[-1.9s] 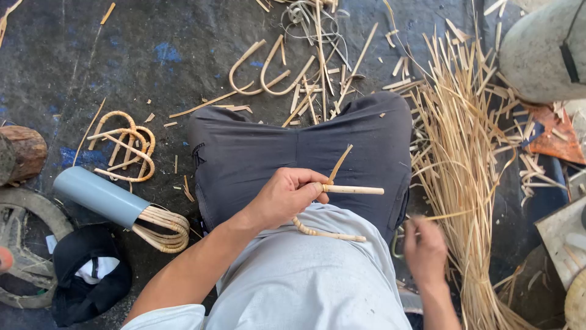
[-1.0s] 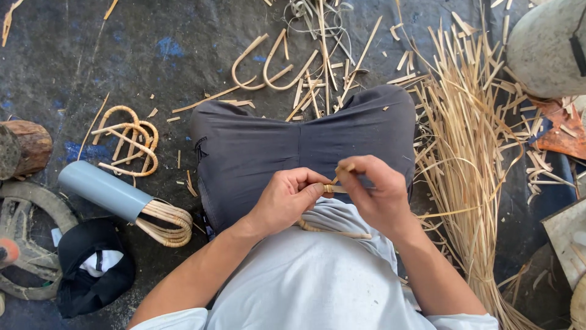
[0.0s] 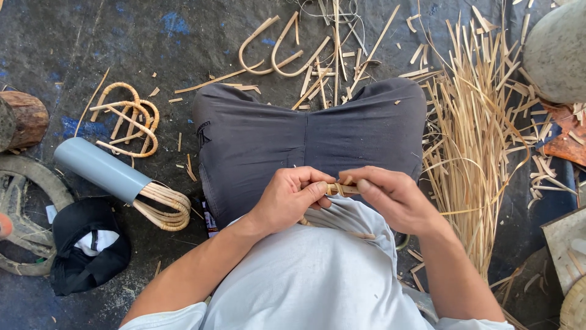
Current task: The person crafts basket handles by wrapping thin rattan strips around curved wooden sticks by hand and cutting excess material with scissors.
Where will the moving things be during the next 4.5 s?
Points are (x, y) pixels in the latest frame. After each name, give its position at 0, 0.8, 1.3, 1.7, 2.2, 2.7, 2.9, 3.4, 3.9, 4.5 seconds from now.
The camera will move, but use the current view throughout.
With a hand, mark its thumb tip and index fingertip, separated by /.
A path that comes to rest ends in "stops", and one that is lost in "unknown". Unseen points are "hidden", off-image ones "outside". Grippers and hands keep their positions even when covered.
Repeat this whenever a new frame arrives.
right hand: (359, 185)/(344, 178) (351, 188)/(348, 191) (344, 188)/(341, 185) (345, 190)/(338, 181) (344, 193)/(340, 187) (340, 191)/(343, 188) (339, 195)/(340, 187) (341, 200)/(340, 184) (342, 199)/(334, 188) (339, 193)/(334, 187)

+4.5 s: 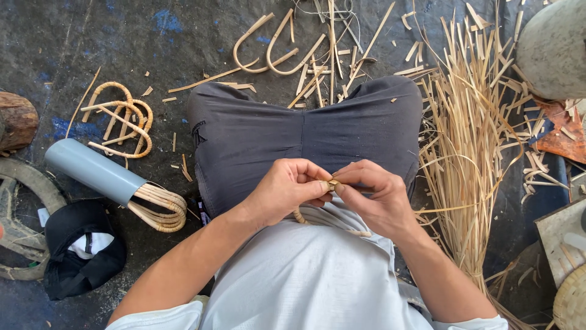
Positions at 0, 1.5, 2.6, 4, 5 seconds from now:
rattan-wrapped U-shaped handle: (329, 188) (336, 182) (337, 192) (330, 184) (348, 175)
left hand: (327, 183)/(331, 181) (332, 175)/(338, 169) (338, 205)/(338, 190) (325, 180)/(333, 180) (339, 183)/(348, 174)
right hand: (340, 188)/(334, 183) (341, 181)/(354, 187) (364, 203)/(359, 206) (336, 189)/(335, 187) (359, 178)/(363, 171)

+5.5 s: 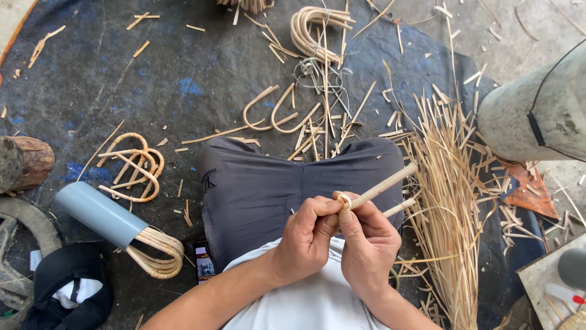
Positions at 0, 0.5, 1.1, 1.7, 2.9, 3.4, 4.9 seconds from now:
rattan-wrapped U-shaped handle: (346, 205) (339, 224) (318, 240) (313, 250) (317, 267) (320, 269) (328, 221)
left hand: (334, 216)/(338, 208) (316, 243)/(335, 235) (291, 269)/(298, 271) (288, 269)/(301, 268) (303, 259)/(310, 264) (315, 282)/(311, 273) (313, 213)/(322, 213)
right hand: (347, 214)/(343, 200) (326, 245)/(325, 241) (309, 274)/(310, 264) (310, 270)/(316, 269) (324, 266)/(330, 271) (326, 275)/(343, 286) (315, 226)/(322, 228)

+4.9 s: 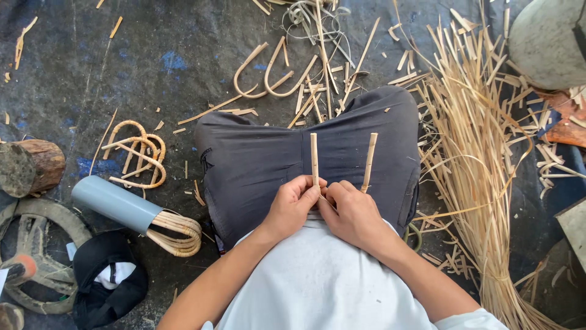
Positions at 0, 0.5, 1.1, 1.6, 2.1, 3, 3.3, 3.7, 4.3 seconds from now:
rattan-wrapped U-shaped handle: (334, 194) (340, 186) (340, 182) (321, 181) (356, 167) (373, 149) (372, 146) (366, 143) (346, 150)
green-handled scissors: (413, 238) (413, 238) (413, 238) (413, 238) (411, 220) (417, 222) (414, 234) (463, 287) (380, 204)
left hand: (318, 187)/(328, 185) (325, 141)/(322, 170) (318, 160)/(323, 163) (294, 157)/(300, 154) (323, 148)/(327, 143) (331, 149)/(333, 137) (332, 151)/(333, 140) (333, 154)/(333, 143) (320, 168)/(318, 156)
right hand: (320, 201)/(328, 202) (317, 196)/(325, 195) (316, 188)/(326, 195) (406, 188)/(413, 192) (401, 222)/(408, 221) (399, 238)/(417, 228) (401, 243)/(412, 237) (437, 293)/(451, 285) (387, 229)/(403, 203)

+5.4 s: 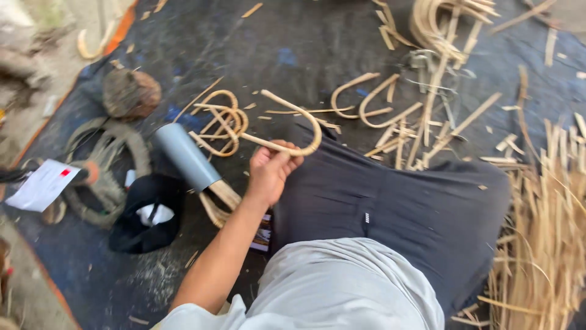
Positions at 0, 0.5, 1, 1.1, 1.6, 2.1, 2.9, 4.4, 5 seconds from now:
rattan-wrapped U-shaped handle: (311, 147) (227, 129) stops
green-handled scissors: hidden (454, 307) outside stops
long thin rattan strip: hidden hidden (495, 276) (526, 281) (470, 257) (452, 259) (435, 214) (446, 232) (434, 212)
bare U-shaped stick: (372, 124) (372, 124) (372, 124) (372, 124) (372, 124) (372, 124) (372, 124) (358, 185) (359, 177)
left hand: (285, 150)/(285, 144) (269, 137)/(268, 135) (339, 145)/(341, 143) (362, 165)/(365, 168) (461, 239)/(462, 236) (435, 214)/(442, 208) (417, 241)/(417, 237) (355, 174)/(361, 181) (358, 171)/(360, 164)
right hand: (439, 268)/(451, 281) (423, 302)/(424, 318) (502, 267)/(496, 265) (559, 290)/(546, 286) (499, 271)/(489, 266) (512, 277)/(496, 277) (429, 228)/(428, 219) (450, 211)/(441, 207) (434, 218)/(430, 215)

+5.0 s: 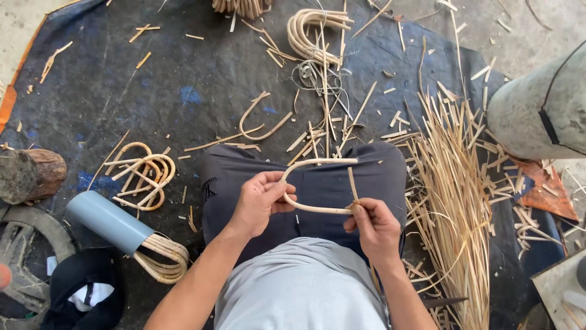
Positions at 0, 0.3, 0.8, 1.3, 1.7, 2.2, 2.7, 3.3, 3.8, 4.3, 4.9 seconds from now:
long thin rattan strip: (356, 202) (367, 184) (370, 170) (370, 169) (363, 155) (352, 186) (365, 200) (378, 271) (423, 254) (343, 227) (383, 205)
bare U-shaped stick: (286, 188) (258, 150) (247, 134) stops
tied bundle of U-shaped sticks: (313, 35) (313, 35) (313, 35) (317, 35) (313, 103) (325, 155) (340, 173) (353, 197) (327, 128) (306, 140) (306, 140)
bare U-shaped stick: hidden hidden hidden hidden hidden hidden hidden (389, 234) (416, 241) (321, 203) (288, 202)
left hand: (283, 182)/(285, 176) (259, 146)/(260, 140) (287, 62)/(266, 49) (315, 34)/(293, 30) (319, 127)/(295, 109) (323, 198)/(314, 173) (336, 213)/(331, 195) (348, 235)/(352, 212) (328, 158)/(328, 145) (328, 186)/(332, 175) (297, 188)/(297, 189)
right hand: (357, 207)/(354, 205) (367, 188)/(365, 186) (370, 176)/(369, 177) (371, 176)/(369, 178) (358, 148)/(357, 145) (348, 183)/(346, 178) (342, 205)/(350, 206) (382, 233)/(378, 233) (416, 243)/(411, 241) (326, 232)/(332, 220) (376, 215)/(373, 208)

